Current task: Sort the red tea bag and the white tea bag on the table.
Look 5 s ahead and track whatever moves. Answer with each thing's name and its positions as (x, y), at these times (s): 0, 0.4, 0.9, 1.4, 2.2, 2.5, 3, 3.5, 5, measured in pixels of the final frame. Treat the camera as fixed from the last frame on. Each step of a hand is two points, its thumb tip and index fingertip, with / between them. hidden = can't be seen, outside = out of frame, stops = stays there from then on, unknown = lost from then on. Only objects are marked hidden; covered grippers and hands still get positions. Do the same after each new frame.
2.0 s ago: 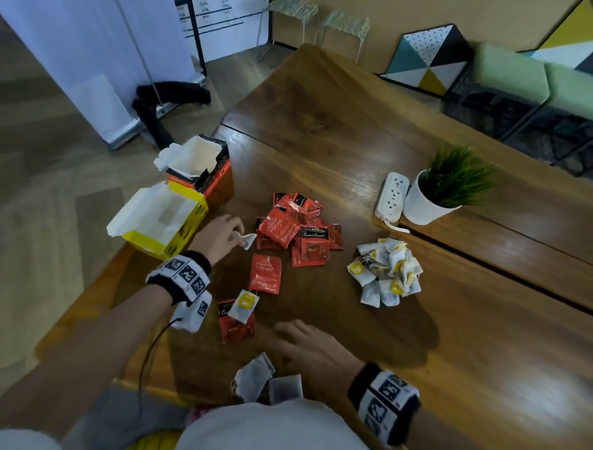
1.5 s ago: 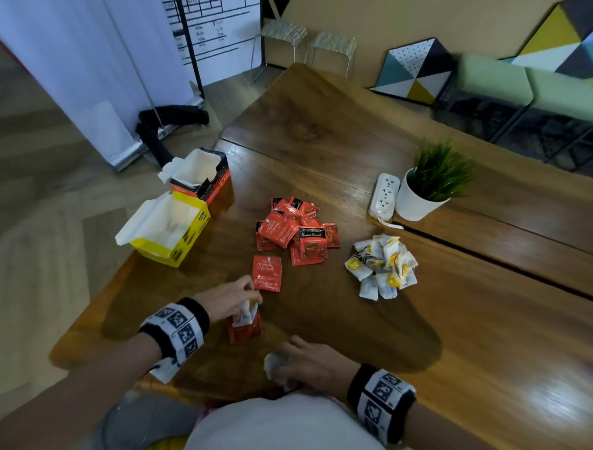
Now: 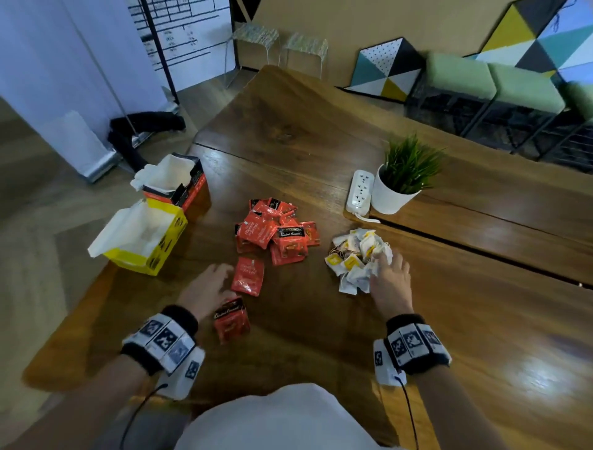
pile of white tea bags: (358, 260) (358, 260) (358, 260) (363, 260) (329, 324) (326, 334) (329, 337) (318, 338) (320, 351)
red tea packet with black label: (232, 320) (232, 330) (259, 223) stops
white tea bag with yellow tag: hidden hidden hidden hidden hidden hidden hidden (341, 319) (348, 283)
left hand: (237, 293)/(234, 268) (224, 318)/(219, 312) (256, 217)/(246, 209) (346, 289)/(349, 227) (309, 327)/(321, 295) (310, 326)/(323, 295) (292, 316)/(310, 292) (301, 306)/(310, 304) (311, 292)/(315, 287)
right hand: (375, 280)/(378, 259) (315, 289)/(309, 271) (366, 268)/(364, 253) (374, 278)/(364, 224) (340, 344)/(326, 287) (338, 335)/(332, 289) (352, 320)/(360, 309) (341, 329)/(341, 319) (355, 286)/(359, 288)

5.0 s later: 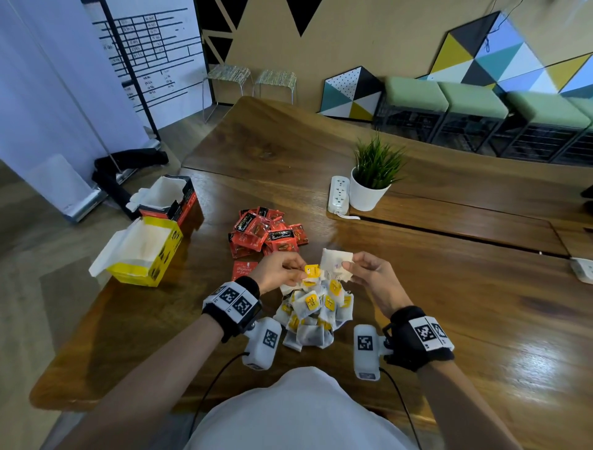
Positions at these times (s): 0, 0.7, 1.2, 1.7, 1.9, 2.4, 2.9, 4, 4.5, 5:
stack of yellow-tagged white tea bags: (311, 275) (317, 251) (300, 251) (312, 262) (321, 271) (323, 271) (323, 272) (310, 287) (306, 277) (284, 275)
white tea bag with yellow tag: (336, 264) (341, 258) (354, 270) (360, 268) (355, 262) hidden hidden hidden hidden hidden
left hand: (306, 276)/(308, 272) (323, 256)/(322, 256) (305, 245)/(306, 243) (310, 271)/(310, 236) (316, 270)/(335, 261) (327, 261)/(338, 267) (331, 267)/(338, 271) (308, 283)/(316, 281) (309, 278)/(314, 273) (287, 276)/(294, 269)
right hand: (343, 266)/(347, 266) (334, 261)/(337, 256) (352, 260)/(356, 252) (359, 253)/(363, 250) (357, 249)/(361, 243) (329, 290)/(324, 284) (327, 302)/(321, 276) (320, 280)/(306, 263) (332, 289)/(315, 278) (342, 322)/(348, 297)

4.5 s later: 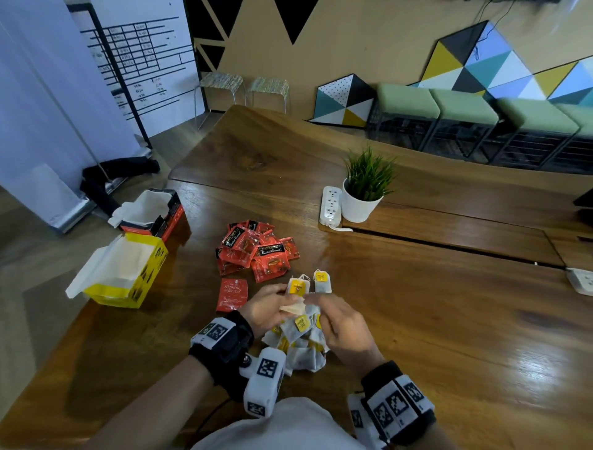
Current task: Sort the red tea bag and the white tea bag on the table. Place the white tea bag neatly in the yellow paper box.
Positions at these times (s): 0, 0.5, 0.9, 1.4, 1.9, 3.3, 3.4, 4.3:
yellow paper box: (120, 271) (120, 271) (120, 271) (120, 271) (120, 271) (116, 279) (151, 258) (373, 286)
stack of yellow-tagged white tea bags: (296, 297) (273, 295) (289, 290) (306, 289) (308, 287) (284, 306) (295, 298) (361, 289)
left hand: (299, 298)/(304, 292) (275, 297)/(283, 288) (291, 294)/(301, 281) (302, 302)/(317, 279) (314, 288)/(326, 281) (135, 306)/(153, 300) (166, 295)/(182, 290) (328, 280)/(341, 271)
right hand: (322, 312)/(304, 300) (334, 343)/(341, 315) (348, 324)/(349, 325) (313, 297)/(309, 294) (311, 302)/(306, 296) (283, 308)/(274, 303) (294, 301)/(287, 293) (367, 291)/(352, 288)

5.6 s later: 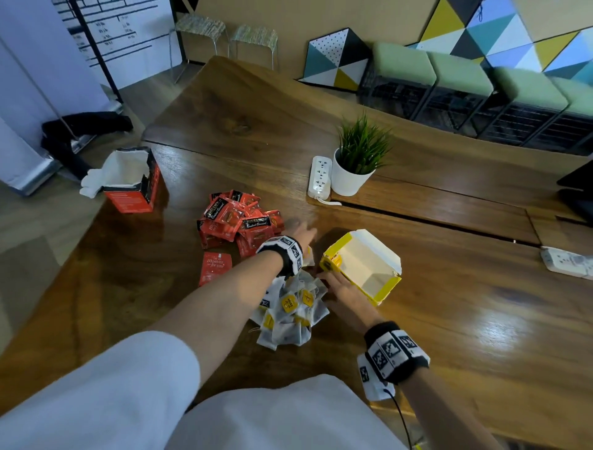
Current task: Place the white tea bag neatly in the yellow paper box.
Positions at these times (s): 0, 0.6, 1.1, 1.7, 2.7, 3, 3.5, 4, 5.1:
stack of yellow-tagged white tea bags: hidden (282, 242) (308, 267) (287, 253) (278, 272) (285, 272) (288, 282) stops
white tea bag with yellow tag: hidden (327, 309) (333, 273) (321, 257) (322, 236) (320, 240) (305, 250) hidden hidden
left hand: (306, 249)/(310, 236) (280, 233)/(288, 237) (294, 264)/(300, 269) (286, 250)/(293, 239) (283, 248)/(300, 272) (295, 270)/(307, 271) (280, 303)/(326, 284) (302, 287)/(319, 292) (284, 248)/(312, 279)
right hand: (323, 299)/(317, 274) (322, 314)/(327, 302) (331, 281)/(326, 272) (327, 261)/(324, 260) (325, 237)/(330, 233) (325, 241)/(328, 235) (311, 255)/(308, 251) (314, 284)/(302, 280) (303, 273)/(306, 269)

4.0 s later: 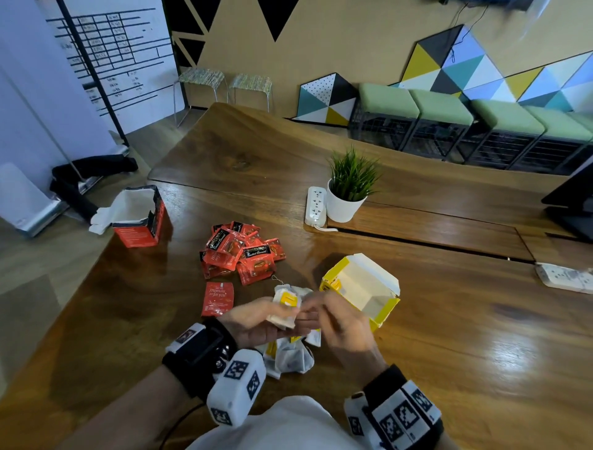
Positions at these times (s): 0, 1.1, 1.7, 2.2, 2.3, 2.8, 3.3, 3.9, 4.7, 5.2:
stack of yellow-tagged white tea bags: (285, 306) (289, 304) (287, 310) (279, 299) (273, 297) (272, 301) (291, 294) (314, 303) (340, 286) (336, 284)
left hand: (303, 310)/(319, 314) (284, 274)/(312, 303) (297, 280)/(307, 297) (292, 292)/(299, 295) (287, 292)/(297, 294) (280, 275)/(289, 296) (287, 262)/(309, 285) (323, 326)/(302, 273) (332, 282)/(328, 265) (318, 268)/(320, 277)
right hand: (314, 306)/(302, 302) (303, 297)/(305, 292) (298, 304)/(293, 296) (322, 294)/(315, 292) (315, 320)/(316, 311) (321, 328)/(320, 326) (296, 303)/(296, 300) (313, 315)/(303, 290) (351, 291)/(335, 283) (349, 293)/(341, 272)

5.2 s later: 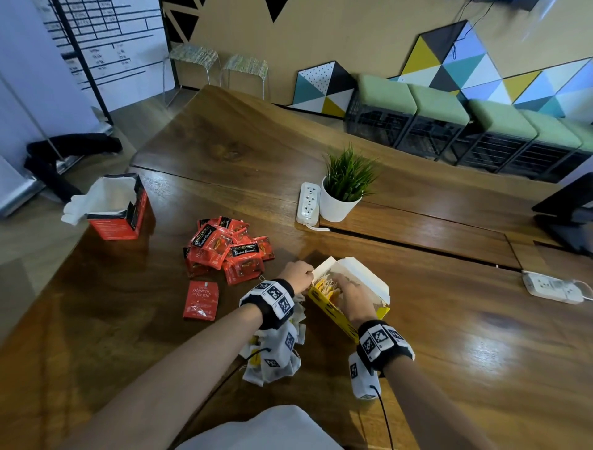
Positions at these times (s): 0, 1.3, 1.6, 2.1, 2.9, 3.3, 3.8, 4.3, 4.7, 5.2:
yellow paper box: (349, 293) (350, 302) (358, 303) stops
white tea bag with yellow tag: hidden hidden hidden hidden (262, 296) (257, 288) (273, 292) (276, 292) (280, 290) (289, 286)
white tea bag with yellow tag: hidden hidden hidden hidden (302, 284) (298, 298) (301, 293) (296, 303) (292, 310) (297, 310)
left hand: (308, 271)/(310, 280) (277, 272)/(287, 261) (264, 321)/(267, 315) (258, 332)/(273, 311) (263, 308)/(265, 298) (260, 303)/(267, 286) (277, 305)/(285, 290) (281, 306)/(290, 290) (288, 304)/(298, 290) (294, 305)/(304, 293)
right hand: (338, 298)/(331, 275) (347, 300)/(336, 278) (289, 339)/(286, 309) (287, 328)/(282, 318) (307, 280)/(311, 285) (292, 309)/(298, 287) (303, 295)/(303, 288) (304, 296)/(294, 298) (299, 311)/(299, 283) (303, 315)/(305, 294)

